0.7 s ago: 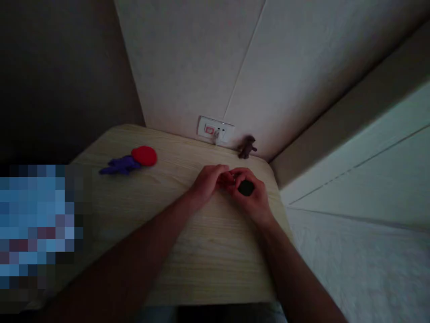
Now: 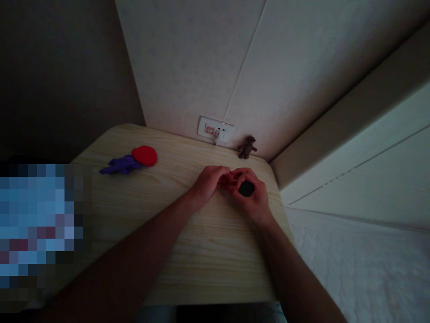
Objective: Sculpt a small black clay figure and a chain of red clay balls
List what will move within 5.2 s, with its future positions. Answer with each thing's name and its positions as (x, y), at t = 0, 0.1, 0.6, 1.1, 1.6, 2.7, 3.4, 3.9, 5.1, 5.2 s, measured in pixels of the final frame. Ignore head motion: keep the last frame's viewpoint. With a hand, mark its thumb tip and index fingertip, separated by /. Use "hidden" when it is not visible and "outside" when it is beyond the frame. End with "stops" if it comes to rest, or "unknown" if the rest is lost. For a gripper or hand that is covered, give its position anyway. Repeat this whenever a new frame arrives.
left hand: (230, 170)/(232, 180) (230, 171)/(233, 180) (235, 174)/(234, 183) (242, 187)/(237, 192) (235, 172)/(237, 182) (246, 188)/(236, 193) (248, 193)/(239, 193) (247, 191)/(245, 190) (247, 194)/(240, 188) (247, 195)/(240, 189)
right hand: (230, 188)/(236, 191) (230, 188)/(237, 191) (231, 185)/(238, 189) (227, 190)/(236, 187) (229, 188)/(237, 191) (228, 190)/(234, 188) (225, 194)/(231, 173) stops

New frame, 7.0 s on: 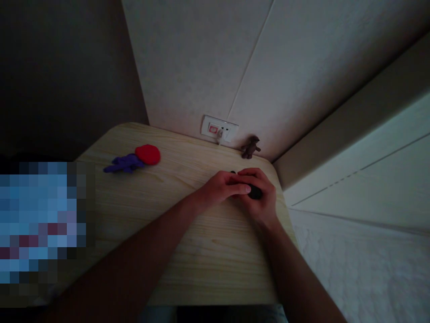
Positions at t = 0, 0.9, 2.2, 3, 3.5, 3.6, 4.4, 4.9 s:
black clay piece: (254, 191) (250, 187) (239, 172) (241, 179) (239, 180) (240, 178) (244, 174) (241, 178)
left hand: (252, 192)/(252, 191) (252, 191)/(249, 188) (242, 174)/(240, 164) (246, 175)/(244, 174) (246, 174)/(244, 173) (245, 172)/(243, 169) (248, 178)/(245, 171) (242, 176)/(244, 173)
right hand: (236, 187)/(233, 179) (233, 187)/(238, 183) (236, 181)/(239, 166) (244, 177)/(245, 175) (242, 178)/(239, 175) (246, 176)/(242, 173) (247, 173)/(248, 172) (241, 178)/(242, 176)

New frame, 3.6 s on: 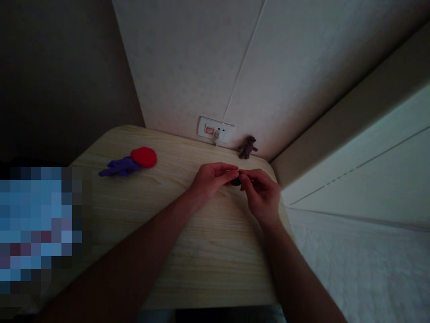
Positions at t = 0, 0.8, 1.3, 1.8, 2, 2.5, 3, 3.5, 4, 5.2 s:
black clay piece: (236, 179) (240, 175) (238, 178) (239, 176) (239, 173) (239, 171) (241, 173) (241, 172) (240, 176) (217, 186)
left hand: (241, 172)/(240, 170) (244, 179)/(242, 172) (239, 177)/(241, 174) (240, 175)/(242, 172) (244, 177)/(241, 168) (245, 179)/(242, 175) (243, 176)/(241, 177) (244, 175)/(239, 174) (232, 165)/(241, 168) (205, 151)/(247, 159)
right hand: (242, 176)/(239, 173) (243, 174)/(244, 173) (237, 178)/(238, 177) (237, 178)/(239, 174) (240, 175)/(242, 173) (242, 174)/(248, 174) (242, 174)/(243, 171) (239, 175)/(238, 177) (239, 176)/(237, 183) (214, 187)/(214, 184)

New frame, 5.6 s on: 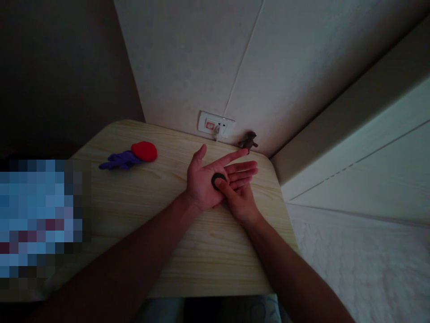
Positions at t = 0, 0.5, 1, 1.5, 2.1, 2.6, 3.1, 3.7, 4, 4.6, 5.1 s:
left hand: (206, 145)/(245, 151) (206, 146)/(245, 151) (208, 147)/(244, 152) (205, 145)/(240, 150) (208, 147)/(244, 152) (208, 147)/(243, 152) (220, 150)/(239, 148) (210, 145)/(242, 151) (209, 143)/(246, 151) stops
right hand: (215, 179)/(215, 182) (215, 179)/(215, 182) (215, 180)/(215, 178) (217, 178)/(215, 178) (215, 176)/(216, 181) (215, 177)/(216, 182) (219, 177)/(222, 178) (217, 178)/(231, 185) (217, 178)/(220, 189) (216, 179)/(213, 190) (215, 179)/(214, 190)

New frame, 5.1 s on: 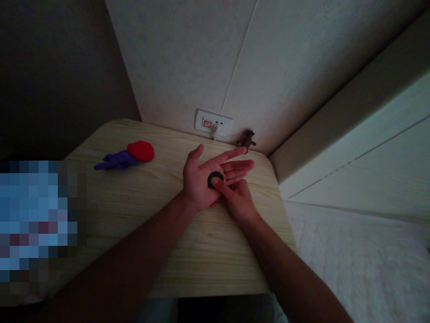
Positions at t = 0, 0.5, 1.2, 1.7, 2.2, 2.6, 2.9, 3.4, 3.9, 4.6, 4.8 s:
black clay piece: (215, 180) (215, 181) (217, 179) (217, 177) stops
left hand: (203, 140)/(245, 149) (203, 142)/(244, 149) (204, 142)/(243, 147) (218, 150)/(239, 148) (210, 145)/(239, 149) (209, 143)/(242, 149) (210, 143)/(242, 149) (207, 144)/(240, 147) (207, 143)/(240, 146) (217, 148)/(242, 151) (217, 147)/(242, 153)
right hand: (212, 179)/(212, 189) (212, 178)/(211, 187) (213, 177)/(213, 189) (215, 177)/(218, 181) (218, 176)/(222, 173) (217, 174)/(226, 181) (216, 174)/(219, 182) (217, 174)/(219, 183) (216, 174)/(218, 185) (221, 175)/(226, 180) (219, 178)/(224, 184)

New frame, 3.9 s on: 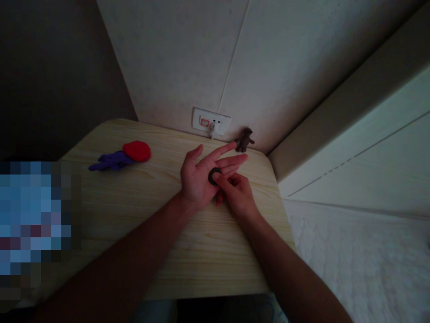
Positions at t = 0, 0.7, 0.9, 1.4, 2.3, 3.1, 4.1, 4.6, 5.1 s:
left hand: (203, 142)/(237, 145) (212, 147)/(238, 149) (212, 146)/(239, 152) (214, 146)/(242, 155) (209, 147)/(242, 151) (214, 153)/(238, 148) (214, 150)/(246, 158) (216, 150)/(247, 158) (215, 146)/(247, 154)
right hand: (213, 174)/(216, 185) (218, 174)/(223, 179) (215, 178)/(222, 183) (214, 173)/(220, 184) (216, 172)/(220, 184) (216, 172)/(220, 182) (217, 172)/(220, 181) (219, 172)/(223, 185) (217, 173)/(220, 187)

